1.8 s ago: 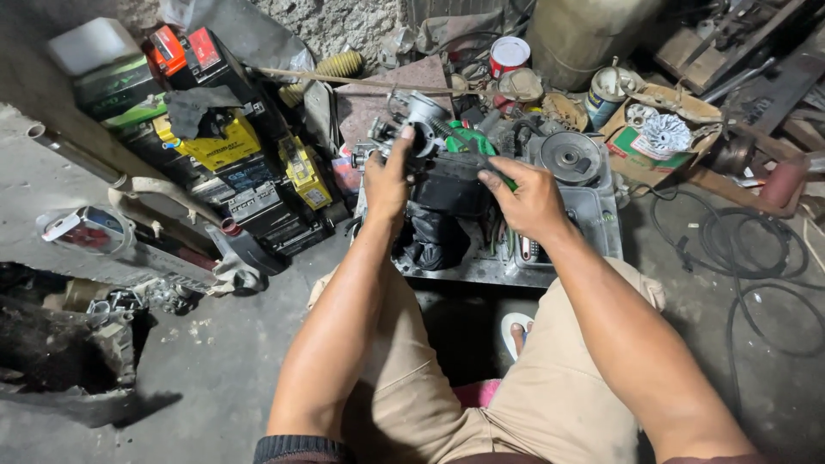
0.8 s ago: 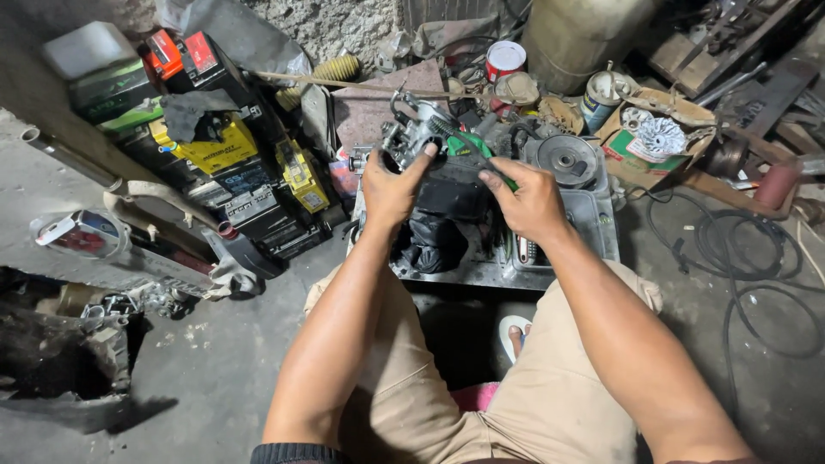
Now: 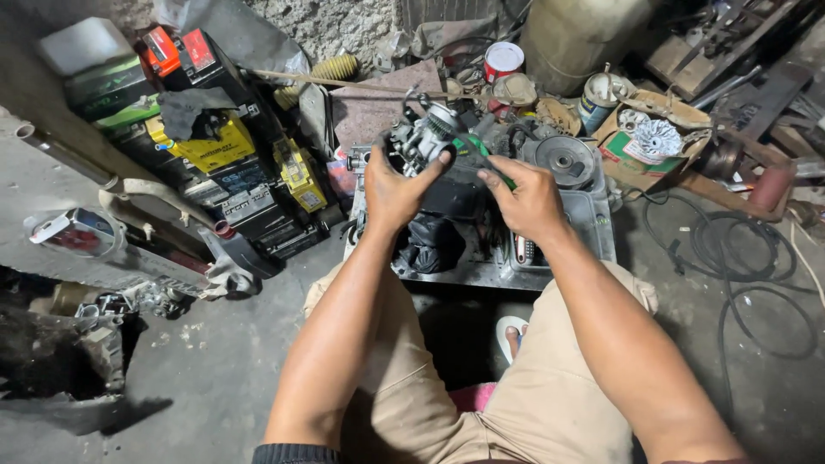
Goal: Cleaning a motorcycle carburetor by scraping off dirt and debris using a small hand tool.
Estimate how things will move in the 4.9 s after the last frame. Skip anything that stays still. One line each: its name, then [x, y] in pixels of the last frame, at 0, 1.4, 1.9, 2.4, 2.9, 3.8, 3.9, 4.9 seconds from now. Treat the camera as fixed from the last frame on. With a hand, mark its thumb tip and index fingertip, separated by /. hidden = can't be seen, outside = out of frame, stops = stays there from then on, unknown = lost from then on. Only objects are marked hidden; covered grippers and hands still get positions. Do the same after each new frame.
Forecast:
silver metal carburetor: [420, 137] [417, 139] [411, 139] [435, 146] [450, 143] [443, 140] [441, 137] [418, 141]
small dark cleaning brush: [481, 157] [481, 152] [491, 155] [498, 160] [502, 161] hidden hidden [473, 164]
left hand: [449, 159]/[399, 139] [443, 163]/[395, 145] [423, 147]/[396, 159] [443, 145]/[417, 161] [452, 145]/[440, 163] [425, 130]/[440, 141] [421, 130]/[439, 141] [377, 132]/[420, 136]
right hand: [483, 175]/[485, 161] [492, 175]/[492, 164] [510, 174]/[508, 173] [511, 177]/[510, 176] [511, 178]/[512, 171] [495, 212]/[499, 207] [491, 215]/[499, 212] [478, 169]/[497, 166]

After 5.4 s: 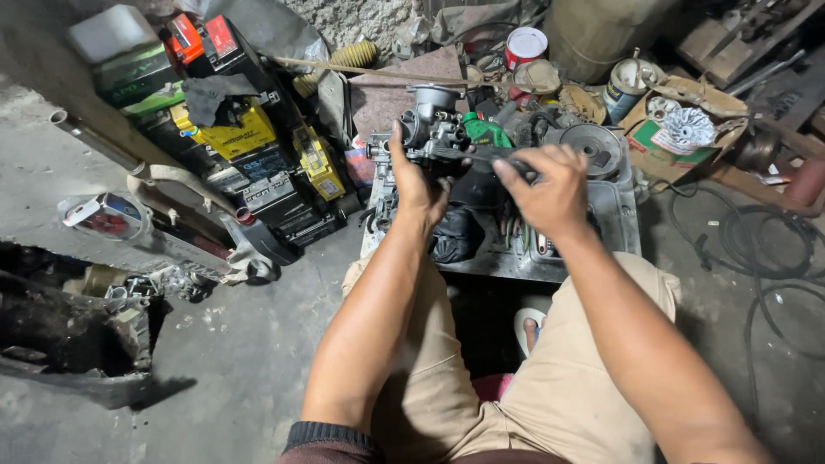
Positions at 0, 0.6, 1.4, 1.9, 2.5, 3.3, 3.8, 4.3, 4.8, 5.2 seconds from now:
silver metal carburetor: [433, 126] [417, 123] [424, 116] [425, 116] [444, 123] [463, 91] [440, 110] [428, 116] stops
small dark cleaning brush: [487, 157] [486, 149] [487, 143] [516, 128] [494, 140] [514, 104] [510, 121] [492, 135] [484, 143] [492, 123]
left hand: [390, 111]/[428, 119] [373, 118]/[429, 125] [399, 117]/[427, 121] [454, 134]/[412, 131] [476, 153]/[417, 129] [492, 139]/[434, 74] [463, 147]/[409, 79] [457, 151]/[398, 84] [451, 163]/[399, 92] [456, 159]/[399, 93]
right hand: [500, 161]/[516, 161] [510, 155]/[517, 157] [507, 157]/[510, 156] [535, 141]/[538, 146] [518, 155]/[521, 151] [539, 133]/[537, 121] [530, 142]/[526, 123] [521, 151]/[509, 138] [507, 160]/[501, 147] [510, 143]/[507, 127]

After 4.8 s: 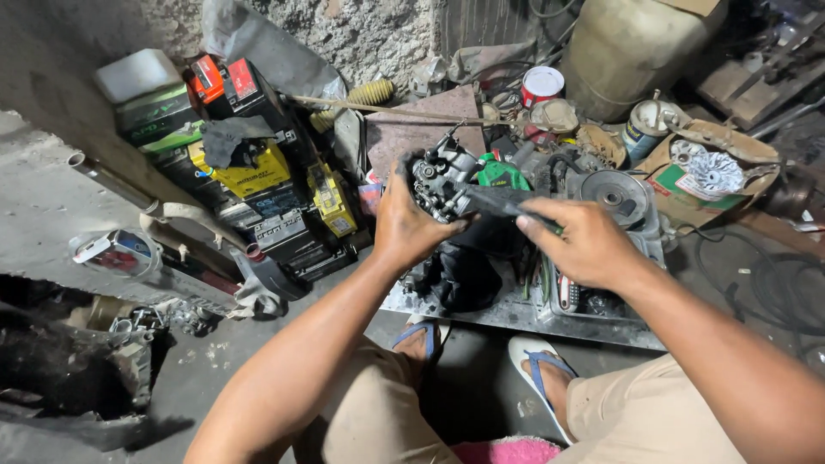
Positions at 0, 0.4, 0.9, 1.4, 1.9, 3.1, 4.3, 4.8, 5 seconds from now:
silver metal carburetor: [441, 178] [443, 177] [444, 179] [449, 182] [447, 160] [458, 187] [466, 187] stops
small dark cleaning brush: [505, 208] [514, 187] [512, 195] [516, 201] [511, 179] [524, 194] stops
left hand: [471, 224]/[419, 156] [476, 221]/[420, 156] [478, 218]/[421, 156] [479, 223]/[425, 158] [485, 196]/[426, 153] [439, 188]/[451, 181] [509, 201]/[440, 170] [510, 209]/[434, 178] [510, 209]/[438, 180]
right hand: [529, 226]/[523, 211] [532, 208]/[529, 191] [530, 213]/[525, 197] [538, 214]/[525, 203] [526, 200]/[522, 185] [539, 203]/[537, 195] [549, 201]/[548, 190] [553, 204]/[558, 195] [553, 211]/[558, 197]

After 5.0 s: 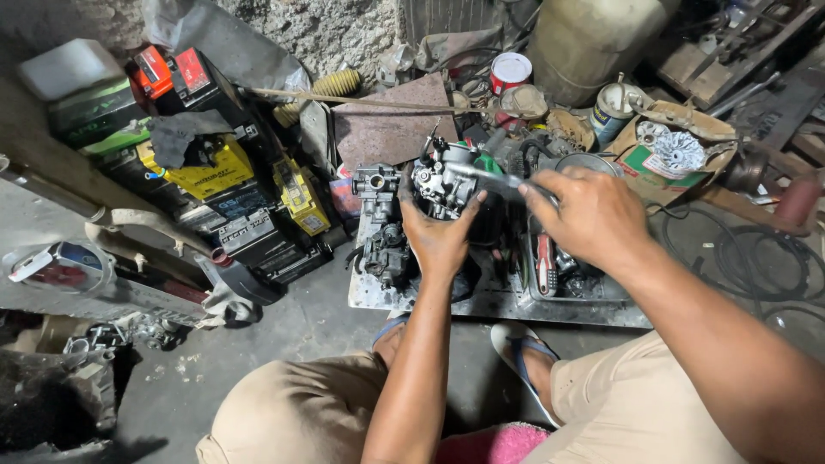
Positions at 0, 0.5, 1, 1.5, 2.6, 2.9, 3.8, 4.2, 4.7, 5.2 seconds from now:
silver metal carburetor: [443, 179] [445, 179] [446, 190] [437, 203] [440, 195] [428, 193] [445, 200] [444, 202] stops
small dark cleaning brush: [500, 178] [505, 183] [510, 198] [495, 204] [498, 199] [488, 202] [495, 211] [497, 192] [488, 201] [489, 197]
left hand: [488, 197]/[412, 169] [488, 198]/[412, 171] [474, 221]/[417, 178] [464, 236]/[405, 182] [475, 221]/[414, 182] [467, 214]/[403, 183] [477, 219]/[422, 194] [425, 194]/[423, 197] [407, 192]/[432, 193] [402, 189]/[433, 188]
right hand: [532, 197]/[535, 183] [520, 208]/[521, 187] [532, 212]/[527, 201] [521, 218]/[518, 207] [523, 218]/[518, 204] [518, 219]/[513, 208] [521, 223]/[512, 224] [523, 211]/[513, 205] [515, 212]/[506, 203] [514, 209]/[504, 200]

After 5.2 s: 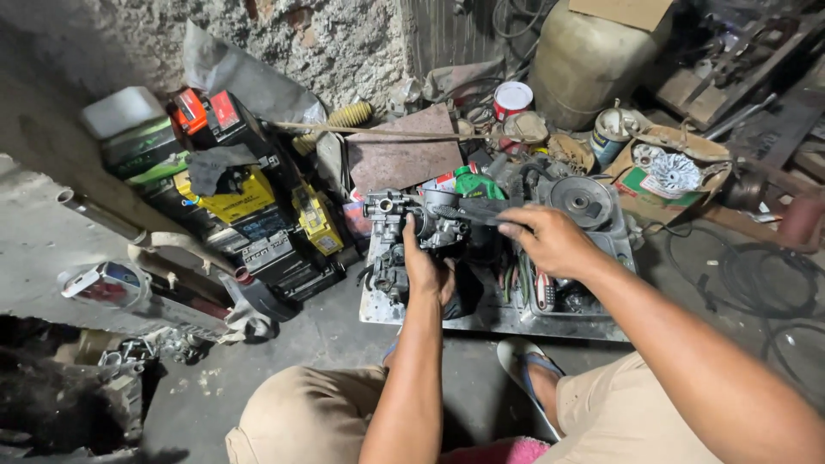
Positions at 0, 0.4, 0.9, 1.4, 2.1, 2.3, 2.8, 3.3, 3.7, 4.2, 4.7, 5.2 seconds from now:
silver metal carburetor: [438, 220] [440, 222] [438, 221] [433, 222] [434, 217] [438, 218] [444, 221] [446, 221] [452, 223] [462, 229] [464, 226] [454, 224]
small dark cleaning brush: [483, 217] [486, 214] [485, 211] [489, 216] [497, 217] [496, 216] [495, 215] [491, 213] [499, 208] [503, 214] [489, 227] [504, 216]
left hand: [406, 210]/[434, 209] [398, 208]/[433, 206] [397, 207]/[434, 203] [392, 211]/[432, 207] [394, 212]/[438, 208] [395, 211]/[441, 209] [405, 213]/[434, 210] [408, 211]/[436, 212] [415, 211]/[436, 210] [433, 214]/[443, 212] [427, 204]/[441, 210] [417, 203]/[435, 211]
right hand: [506, 227]/[498, 219] [506, 222]/[501, 212] [511, 223]/[506, 212] [514, 223]/[507, 214] [522, 225]/[515, 215] [521, 226]/[514, 217] [520, 226]/[515, 217] [519, 223]/[510, 215] [526, 216]/[521, 208] [535, 213]/[534, 207] [518, 224]/[518, 216] [538, 215]/[536, 207]

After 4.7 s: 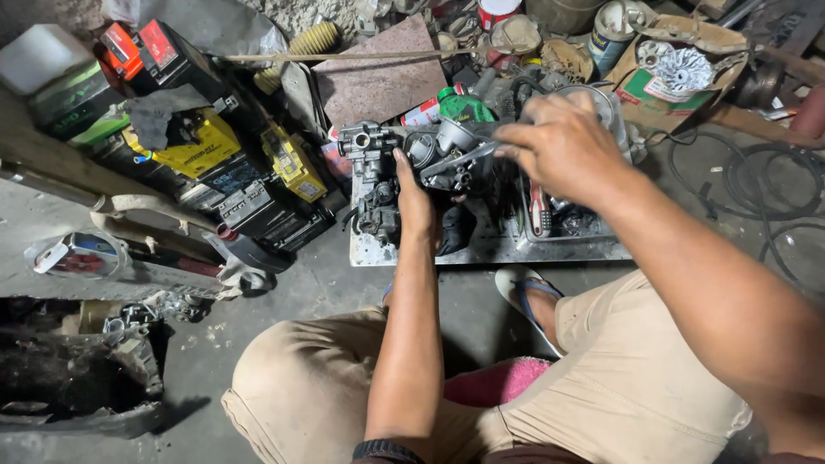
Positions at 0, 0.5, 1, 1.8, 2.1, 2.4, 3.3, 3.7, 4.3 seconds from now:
silver metal carburetor: [443, 156] [433, 155] [438, 155] [426, 154] [418, 152] [412, 153] stops
small dark cleaning brush: [473, 155] [488, 140] [475, 153] [479, 141] [486, 131] [490, 129] [491, 125] [485, 133] [484, 138]
left hand: [398, 132]/[418, 141] [387, 132]/[412, 142] [394, 133]/[411, 145] [374, 137]/[413, 139] [371, 147]/[420, 139] [375, 151]/[415, 140] [376, 154]/[415, 144] [374, 153]/[413, 145] [363, 152]/[411, 139]
right hand: [504, 148]/[505, 139] [526, 135]/[523, 126] [508, 152]/[504, 144] [514, 140]/[510, 133] [520, 135]/[511, 129] [524, 138]/[517, 127] [522, 130]/[520, 118] [518, 132]/[514, 126] [518, 141]/[517, 127]

